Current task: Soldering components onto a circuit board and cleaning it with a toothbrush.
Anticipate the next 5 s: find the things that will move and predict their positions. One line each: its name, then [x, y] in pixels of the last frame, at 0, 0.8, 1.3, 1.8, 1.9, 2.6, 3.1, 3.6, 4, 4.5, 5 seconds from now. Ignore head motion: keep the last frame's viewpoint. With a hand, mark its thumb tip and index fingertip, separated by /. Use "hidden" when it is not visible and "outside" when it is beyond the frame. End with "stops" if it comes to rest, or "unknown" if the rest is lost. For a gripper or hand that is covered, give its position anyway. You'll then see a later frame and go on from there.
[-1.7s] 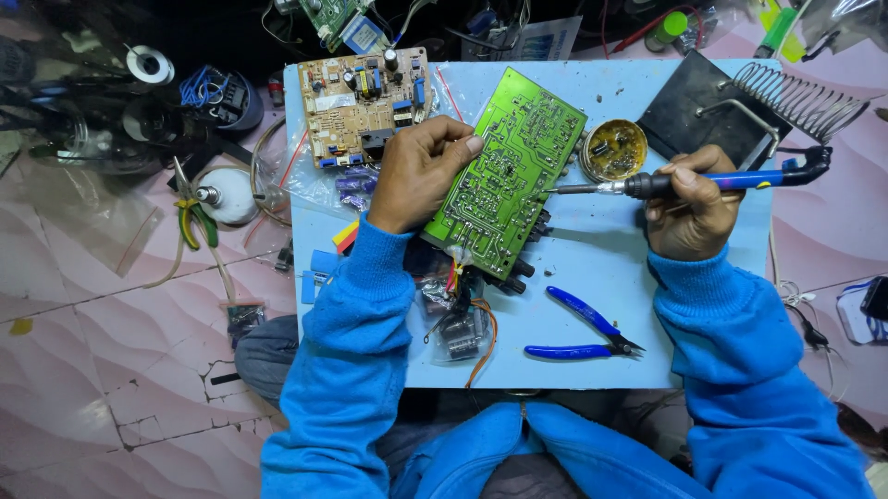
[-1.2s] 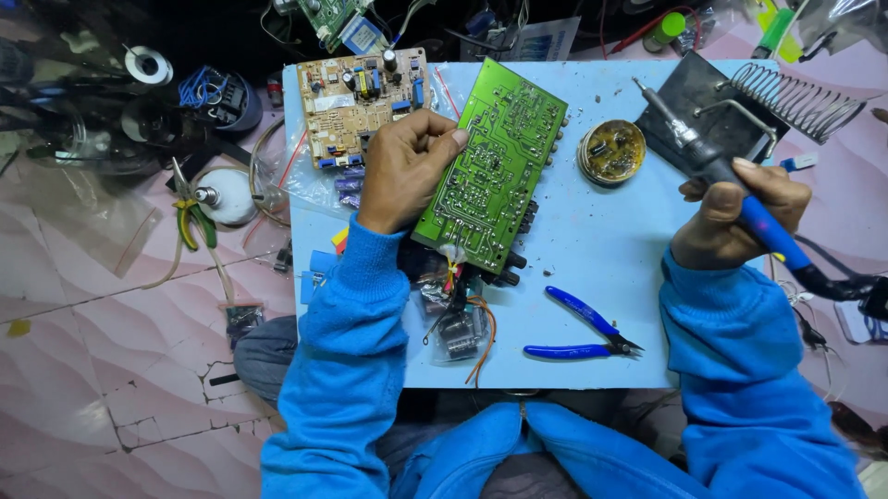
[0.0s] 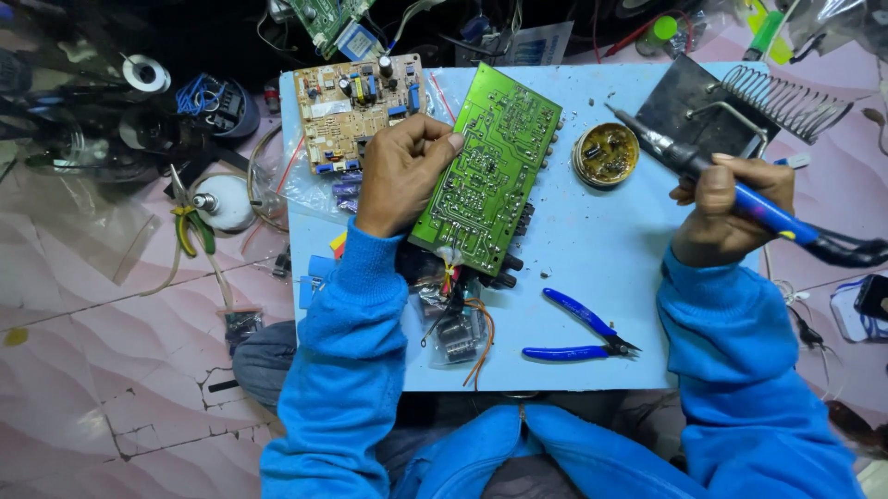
blue soldering iron: [721, 186] [709, 190] [704, 197] [671, 183] [671, 183] [674, 186] [660, 187] stops
left hand: [456, 142]/[454, 147] [458, 143]/[456, 148] [458, 143]/[456, 148] [461, 143]/[459, 147] [461, 142]/[461, 144] [464, 144]/[463, 144] [464, 142]/[464, 143] [464, 145]/[466, 143] [466, 144]/[466, 142] [461, 144]/[459, 136] [463, 151]/[457, 127]
right hand: [725, 169]/[732, 163] [687, 177]/[689, 183] [676, 180]/[682, 183] [674, 170]/[669, 173] [669, 171]/[667, 173] [687, 172]/[682, 177] [656, 177]/[651, 177] [652, 178]/[649, 176] [653, 176]/[648, 175] [672, 167]/[664, 169] [663, 168]/[658, 172]

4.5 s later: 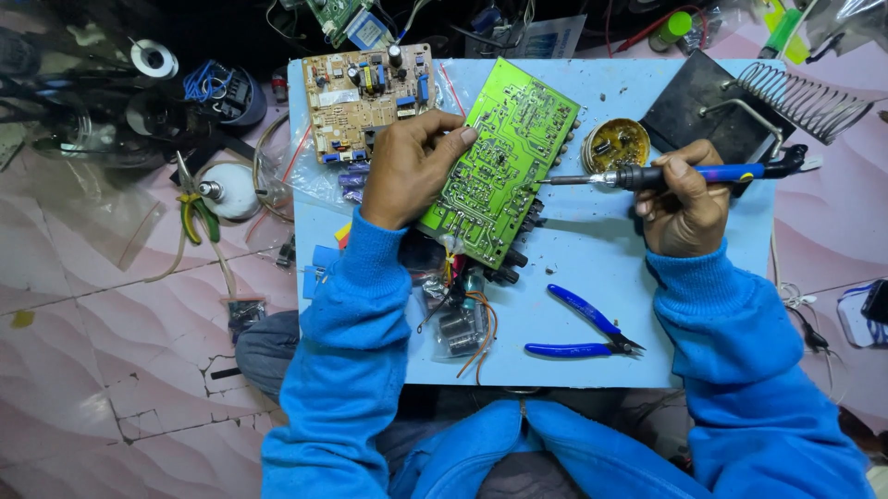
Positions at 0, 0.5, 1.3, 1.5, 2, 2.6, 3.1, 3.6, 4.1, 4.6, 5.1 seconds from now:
green circuit board: [498, 162] [503, 162] [498, 168] [498, 168] [508, 174] [578, 254] stops
blue soldering iron: [674, 176] [670, 176] [671, 178] [670, 178] [681, 169] [701, 162] [714, 162] [713, 161] [700, 166] stops
pink and white toothbrush: hidden hidden hidden hidden [463, 278] [463, 278] [507, 285] [491, 280] [449, 304] [454, 272] [377, 300]
left hand: [468, 137]/[466, 129] [471, 144]/[464, 121] [386, 159]/[386, 157] [377, 188]/[376, 183] [439, 207]/[440, 180] [474, 269]/[462, 263] [486, 263]/[470, 271] [485, 268]/[462, 272] [444, 303]/[420, 280] [416, 258]/[433, 243] [319, 306]/[305, 295]
right hand: [681, 162]/[673, 165] [672, 163]/[667, 167] [678, 163]/[672, 166] [677, 164]/[669, 168] [701, 154]/[691, 158] [722, 141]/[704, 146] [732, 141]/[713, 147] [731, 139]/[713, 148] [720, 144]/[702, 153] stops

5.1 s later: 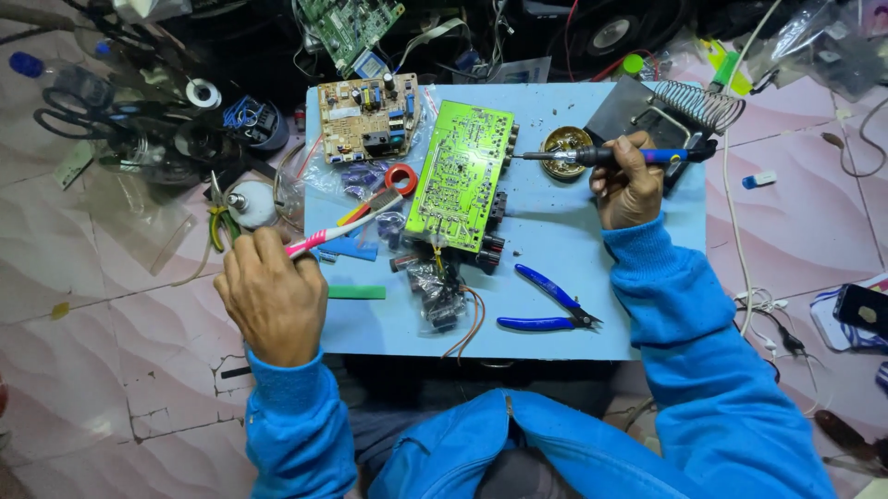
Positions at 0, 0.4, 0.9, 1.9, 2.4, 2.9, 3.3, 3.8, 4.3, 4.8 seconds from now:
green circuit board: [459, 176] [459, 176] [455, 169] [460, 153] stops
blue soldering iron: [616, 157] [610, 156] [608, 160] [607, 166] [608, 172] [612, 201] [614, 204] [623, 203] [633, 186] [633, 180]
pink and white toothbrush: [337, 231] [442, 118] [420, 94] [399, 141] [403, 144] [405, 144] [405, 148] [414, 151] [419, 133] [432, 139]
left hand: [294, 255]/[282, 242] [428, 158]/[415, 160] [414, 130]/[406, 122] [397, 172]/[398, 169] [403, 174]/[405, 168] [407, 174]/[408, 167] [406, 178]/[407, 169] [415, 177]/[417, 172] [420, 161]/[417, 153] [437, 164]/[433, 155]
right hand: [626, 135]/[616, 147] [622, 135]/[611, 146] [615, 143]/[607, 149] [598, 155]/[602, 159] [599, 164]/[602, 168] [591, 184]/[596, 188] [593, 189]/[596, 192] [601, 186]/[606, 187] [630, 172]/[639, 170] [634, 169]/[641, 166]

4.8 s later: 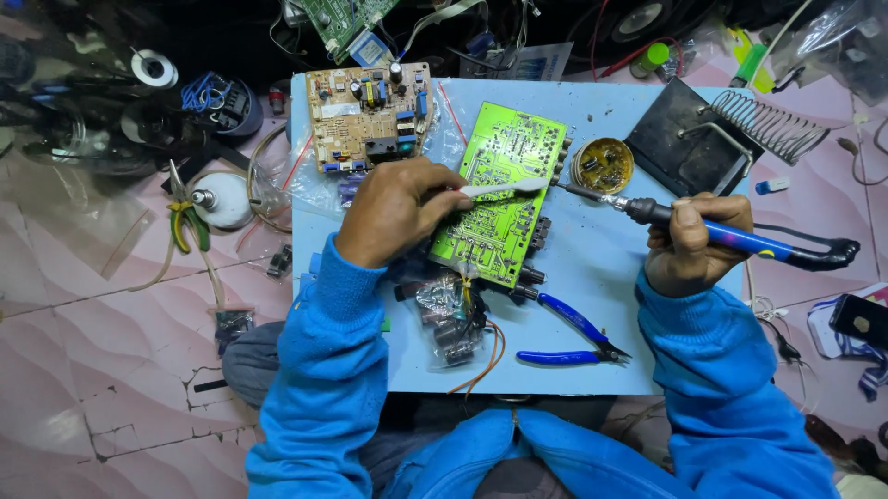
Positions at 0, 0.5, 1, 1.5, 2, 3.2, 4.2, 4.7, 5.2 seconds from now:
blue soldering iron: [691, 225] [696, 223] [695, 221] [677, 213] [677, 209] [666, 205] [667, 201] [663, 206] [660, 207]
pink and white toothbrush: [476, 190] [456, 168] [461, 198] [471, 170] [461, 149] [448, 144] [437, 141] stops
left hand: [466, 197]/[460, 184] [441, 178]/[434, 169] [448, 207]/[444, 194] [467, 192]/[435, 202] [475, 193]/[448, 201] [473, 192]/[448, 202] [464, 190]/[441, 199] [461, 188]/[438, 200] [459, 185]/[439, 197]
right hand: [694, 213]/[700, 208] [696, 209]/[693, 206] [696, 210]/[694, 207] [682, 202]/[676, 200] [682, 198]/[678, 199] [666, 194]/[661, 192] [674, 188]/[666, 193] [664, 195]/[657, 196] [652, 196]/[648, 203]

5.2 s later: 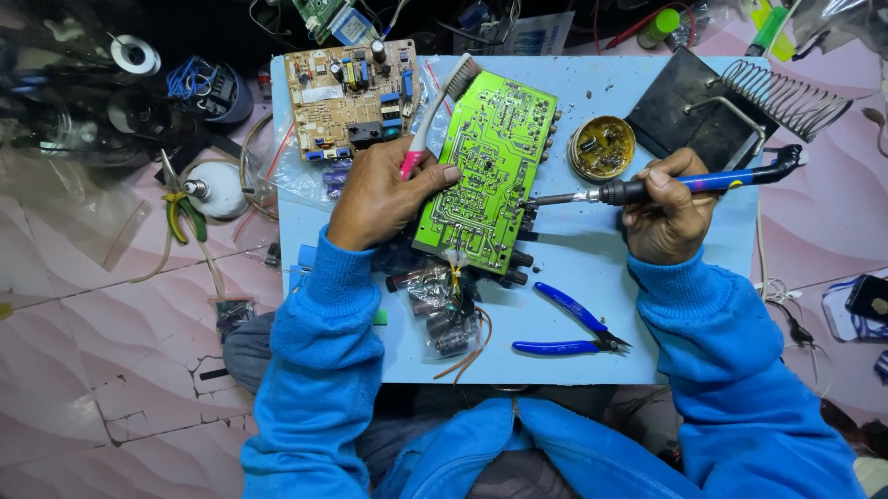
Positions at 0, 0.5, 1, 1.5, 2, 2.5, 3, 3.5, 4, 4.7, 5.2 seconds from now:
green circuit board: [486, 172] [487, 172] [505, 162] [482, 159] [471, 152] stops
blue soldering iron: [667, 187] [672, 188] [701, 191] [682, 192] [656, 208] stops
pink and white toothbrush: [423, 125] [424, 125] [426, 120] [417, 113] [405, 107] stops
right hand: [659, 176]/[655, 183] [666, 176]/[659, 182] [729, 177]/[714, 178] [693, 178]/[685, 177] [652, 197]/[660, 197] [649, 196]/[656, 196] [644, 194]/[652, 194] [646, 194]/[652, 194] [647, 195]/[654, 193] [640, 193]/[648, 191] [640, 192]/[650, 192]

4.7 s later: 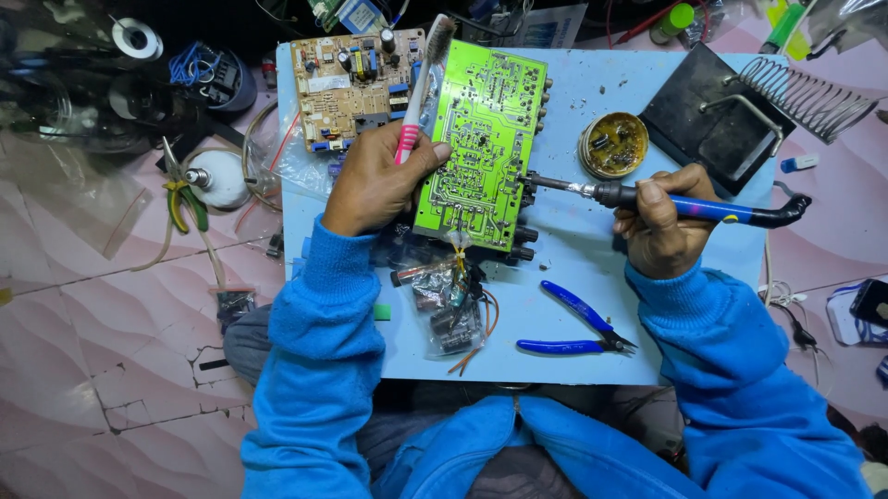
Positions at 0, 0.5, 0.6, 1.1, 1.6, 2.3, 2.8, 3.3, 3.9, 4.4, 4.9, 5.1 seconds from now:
blue soldering iron: [660, 202] [662, 203] [662, 203] [661, 202] [662, 202] [681, 191] [682, 194] [666, 194] stops
right hand: [652, 190]/[660, 188] [652, 189]/[662, 189] [652, 190]/[660, 190] [652, 185]/[652, 192] [653, 186]/[653, 193] [698, 177]/[692, 181] [699, 181]/[694, 182] [670, 181]/[670, 186] [662, 178]/[656, 187] stops

